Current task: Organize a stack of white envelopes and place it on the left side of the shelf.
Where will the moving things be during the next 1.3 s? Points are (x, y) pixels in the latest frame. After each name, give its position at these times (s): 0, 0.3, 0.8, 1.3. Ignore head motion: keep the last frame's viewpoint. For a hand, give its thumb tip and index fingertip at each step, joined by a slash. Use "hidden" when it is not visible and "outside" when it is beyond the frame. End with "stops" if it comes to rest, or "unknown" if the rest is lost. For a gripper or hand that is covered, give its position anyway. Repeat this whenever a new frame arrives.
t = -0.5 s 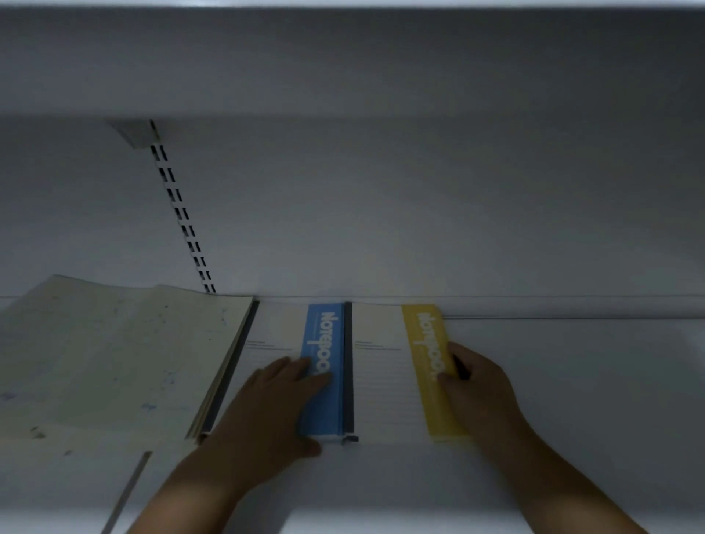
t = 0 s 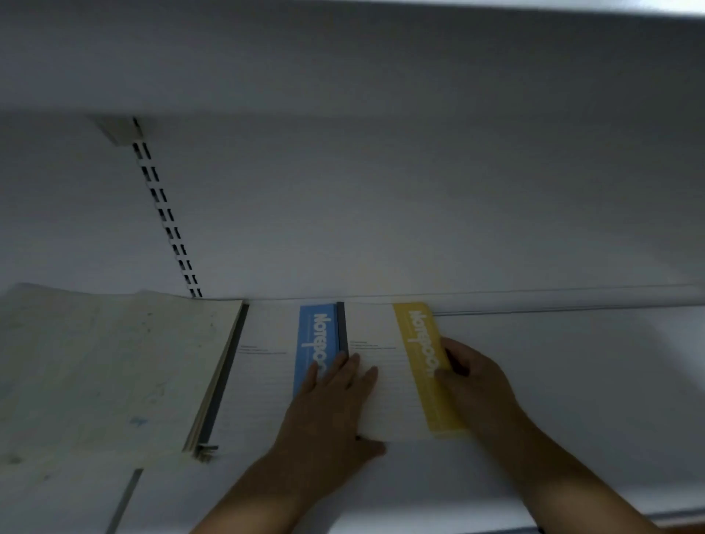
white notebook with yellow stripe: (397, 368) (392, 366) (398, 387) (398, 387)
left hand: (390, 433)/(378, 349) (389, 426)/(379, 352) outside outside
right hand: (441, 375)/(422, 342) (418, 378)/(429, 336) (407, 397)/(418, 359) outside/(247, 481)

